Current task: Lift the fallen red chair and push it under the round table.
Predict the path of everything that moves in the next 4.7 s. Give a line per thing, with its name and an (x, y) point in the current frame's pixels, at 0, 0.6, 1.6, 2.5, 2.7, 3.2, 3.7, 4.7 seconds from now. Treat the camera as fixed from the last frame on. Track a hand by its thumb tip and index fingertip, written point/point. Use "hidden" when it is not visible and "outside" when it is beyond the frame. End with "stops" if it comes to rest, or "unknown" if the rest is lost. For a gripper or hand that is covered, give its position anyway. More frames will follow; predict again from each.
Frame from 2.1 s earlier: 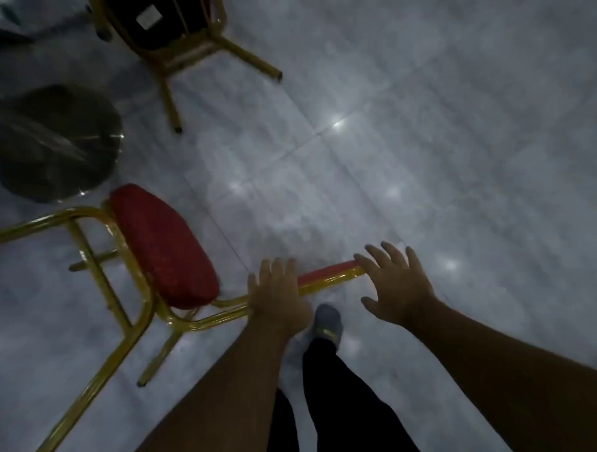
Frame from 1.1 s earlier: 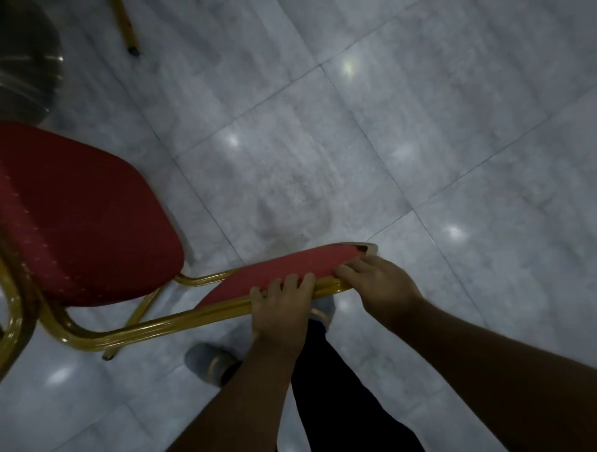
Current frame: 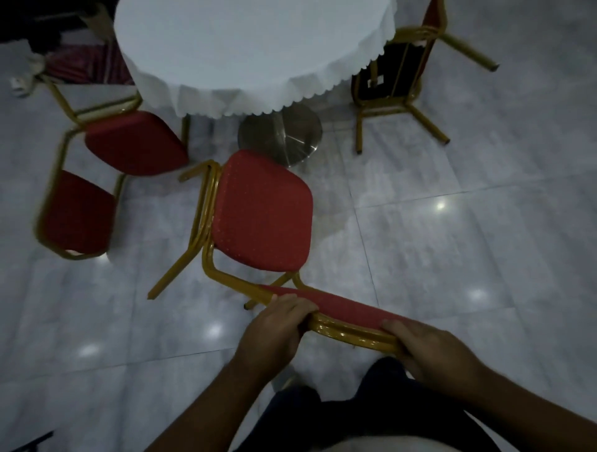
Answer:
red chair with gold frame: (264, 238) (208, 248) (273, 222) (283, 220) (281, 220) (286, 216) (278, 192) (274, 157)
left hand: (300, 322)/(311, 306) (229, 344)/(223, 329) (273, 301)/(269, 294) (258, 310)/(270, 275) (335, 288)/(322, 281) (319, 298)/(295, 298) (292, 238)/(279, 250) (277, 165)/(266, 187)
right hand: (395, 360)/(381, 325) (323, 358)/(300, 323) (383, 309)/(367, 284) (340, 288)/(323, 268) (332, 289)/(336, 270) (339, 287)/(345, 281) (324, 234)/(333, 240) (307, 165)/(316, 174)

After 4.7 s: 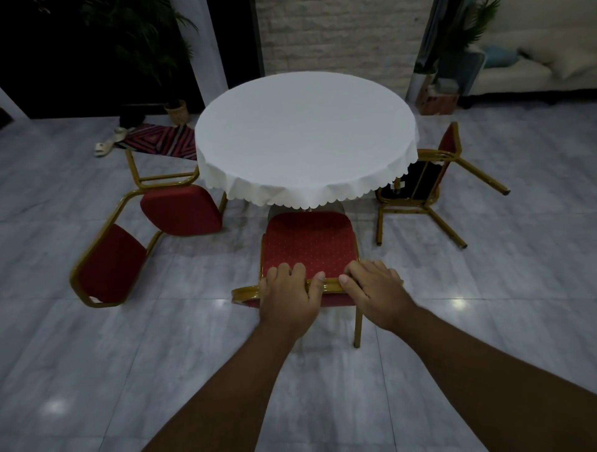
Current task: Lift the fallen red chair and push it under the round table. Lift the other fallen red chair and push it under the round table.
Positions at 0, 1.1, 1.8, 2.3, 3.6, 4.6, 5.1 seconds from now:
red chair with gold frame: (310, 256) (308, 250) (546, 73) stops
left hand: (316, 272)/(302, 286) (314, 263)/(302, 277) (526, 187)/(497, 188) (581, 129)/(555, 132) (540, 77)/(522, 79) (461, 127)/(448, 125) (461, 127)/(456, 128)
right hand: (343, 276)/(348, 283) (336, 266)/(344, 282) (593, 204)/outside outside (557, 70)/(546, 67) (460, 121)/(448, 120) (461, 120)/(455, 123)

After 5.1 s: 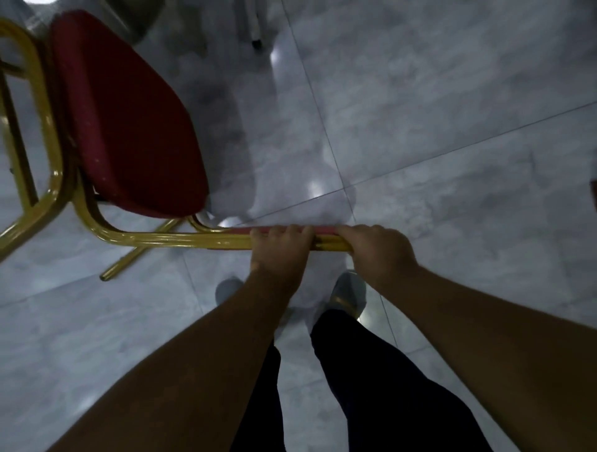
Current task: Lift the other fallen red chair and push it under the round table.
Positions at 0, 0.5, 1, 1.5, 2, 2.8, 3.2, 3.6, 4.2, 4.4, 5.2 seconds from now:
red chair with gold frame: (140, 163) (96, 193) outside outside outside outside outside outside outside outside outside
left hand: (297, 245)/(305, 231) (212, 424)/(229, 364) outside unknown
right hand: (354, 248)/(336, 227) outside/(270, 397) unknown

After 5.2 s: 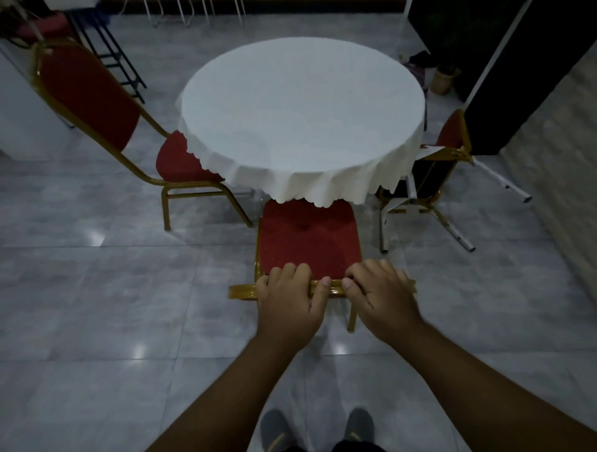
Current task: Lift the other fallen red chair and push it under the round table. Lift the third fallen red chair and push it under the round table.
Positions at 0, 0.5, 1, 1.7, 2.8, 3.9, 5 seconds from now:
red chair with gold frame: (310, 252) (308, 243) (356, 234) stops
red chair with white-wrapped legs: (429, 177) (429, 177) (429, 177) (429, 177) (429, 177) (429, 177) (459, 146)
left hand: (321, 276)/(308, 289) (313, 264)/(300, 277) (388, 244)/(372, 238) outside outside/(586, 86) (481, 106)/(466, 105) (517, 77)/(512, 78)
right hand: (346, 278)/(349, 284) (337, 266)/(338, 270) (407, 244)/(409, 237) outside outside (480, 101)/(467, 97) (518, 67)/(515, 71)

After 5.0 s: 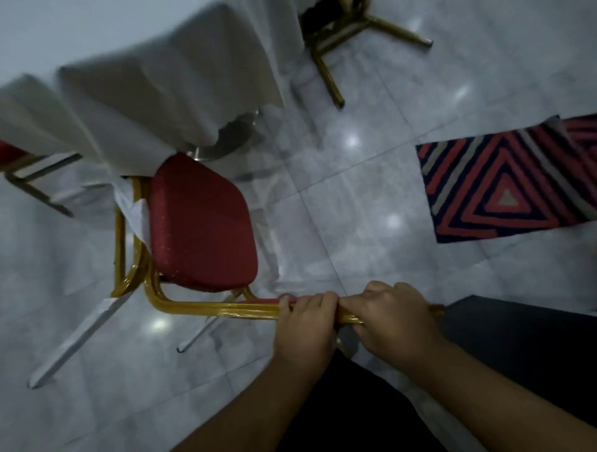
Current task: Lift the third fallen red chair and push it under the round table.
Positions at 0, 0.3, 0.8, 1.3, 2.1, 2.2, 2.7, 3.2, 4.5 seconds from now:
red chair with white-wrapped legs: (203, 252) (166, 268) (67, 337) outside (50, 349) (74, 335) (149, 290) (146, 275) (137, 217)
left hand: (334, 328)/(335, 317) (258, 356)/(256, 342) outside outside outside outside outside outside (7, 320)/(36, 335)
right hand: (355, 325)/(351, 320) (329, 373)/(322, 316) outside outside outside outside outside outside/(134, 426) (98, 285)/(139, 275)

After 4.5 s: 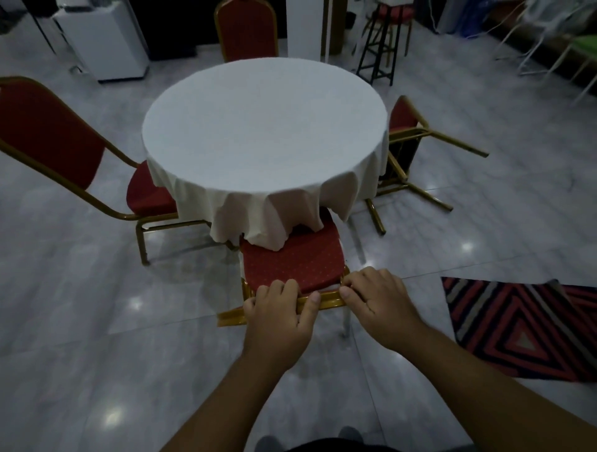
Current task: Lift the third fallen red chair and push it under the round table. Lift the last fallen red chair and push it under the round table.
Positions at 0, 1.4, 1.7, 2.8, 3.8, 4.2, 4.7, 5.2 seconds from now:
red chair with white-wrapped legs: (294, 270) (352, 218) stops
red chair with gold frame: (403, 149) (403, 149) (403, 149) (403, 149) (403, 149) (395, 163) (406, 140) (439, 126)
left hand: (312, 291)/(299, 307) (538, 156)/(518, 155) (558, 127)/(540, 129) (519, 61)/(503, 65) (422, 91)/(410, 94) (410, 109)/(400, 109) (428, 80)/(420, 83) (482, 61)/(473, 57)
right hand: (343, 288)/(344, 293) (575, 162)/(582, 159) (596, 129)/outside (536, 49)/(526, 46) (418, 86)/(405, 86) (405, 103)/(401, 106) (428, 74)/(425, 77) (464, 53)/(458, 51)

